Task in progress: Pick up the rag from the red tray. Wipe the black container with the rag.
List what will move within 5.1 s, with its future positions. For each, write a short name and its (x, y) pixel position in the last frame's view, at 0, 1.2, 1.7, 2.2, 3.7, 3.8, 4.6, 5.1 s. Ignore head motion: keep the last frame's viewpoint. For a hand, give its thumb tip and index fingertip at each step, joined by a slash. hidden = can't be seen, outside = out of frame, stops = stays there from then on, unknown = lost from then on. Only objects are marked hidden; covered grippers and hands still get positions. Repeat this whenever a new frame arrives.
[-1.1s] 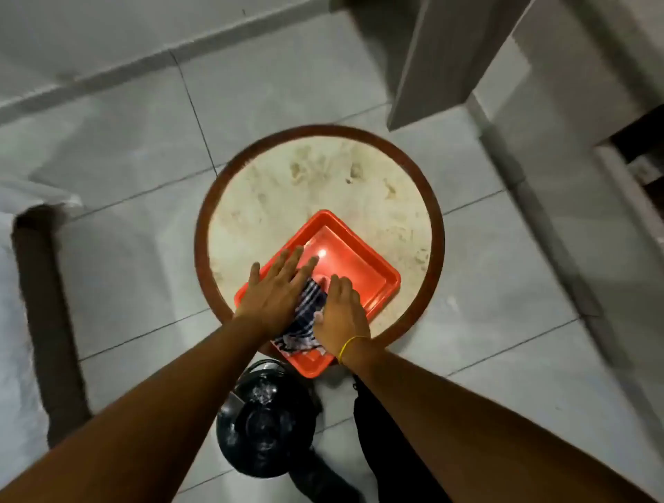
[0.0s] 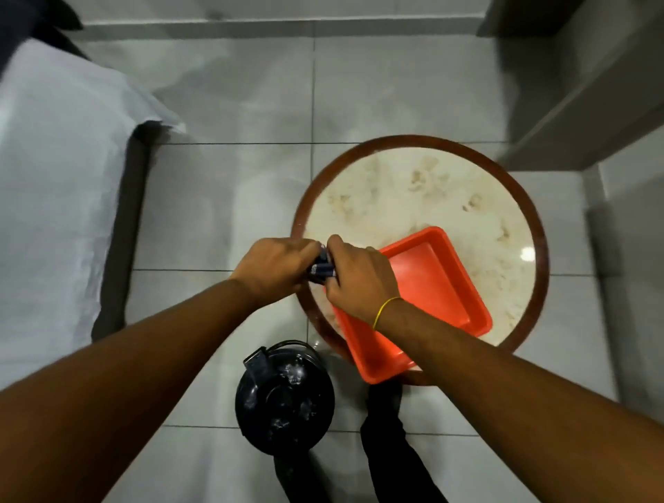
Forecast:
blue and white checkered rag: (322, 267) (295, 379) (308, 387) (305, 415) (265, 425) (263, 415) (267, 402) (266, 403)
left hand: (294, 271)/(305, 259) (282, 345)/(281, 353) (272, 340)/(271, 356) (269, 339)/(268, 357) (272, 339)/(270, 352) (271, 338)/(270, 351) (275, 336)/(271, 351) (278, 337)/(272, 352)
right hand: (331, 276)/(332, 260) (282, 394)/(281, 364) (296, 389)/(319, 369) (287, 414)/(326, 401) (255, 450)/(240, 426) (241, 434)/(241, 409) (243, 409)/(252, 390) (241, 408)/(250, 379)

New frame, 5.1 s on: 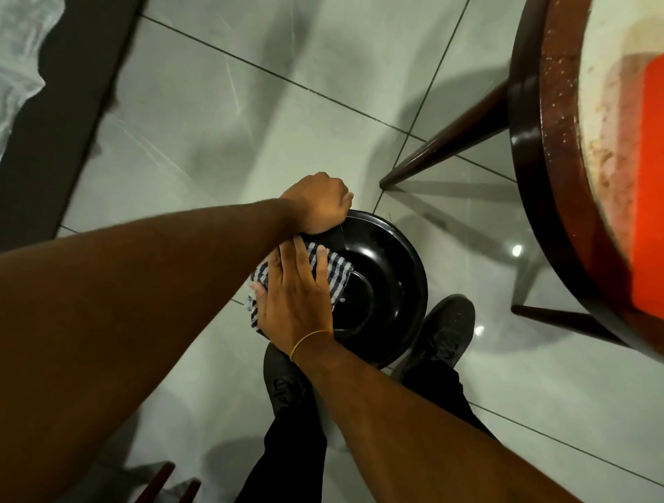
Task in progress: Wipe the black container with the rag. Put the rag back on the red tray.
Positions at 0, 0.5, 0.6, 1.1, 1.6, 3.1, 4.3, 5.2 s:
blue and white checkered rag: (301, 285) (301, 299) (306, 304) (336, 335) (355, 308) (366, 317) (370, 278) (378, 301)
left hand: (348, 191)/(332, 211) (347, 191)/(330, 213) (348, 194)/(329, 215) (345, 195)/(328, 217) (345, 193)/(327, 215) (343, 197)/(321, 217) (335, 199)/(325, 216) (407, 275)/(419, 261)
right hand: (259, 279)/(284, 240) (267, 310)/(272, 255) (282, 328)/(268, 272) (369, 362)/(313, 360) (337, 315)/(363, 268) (362, 289)/(411, 296) (330, 252)/(358, 219) (411, 300)/(412, 301)

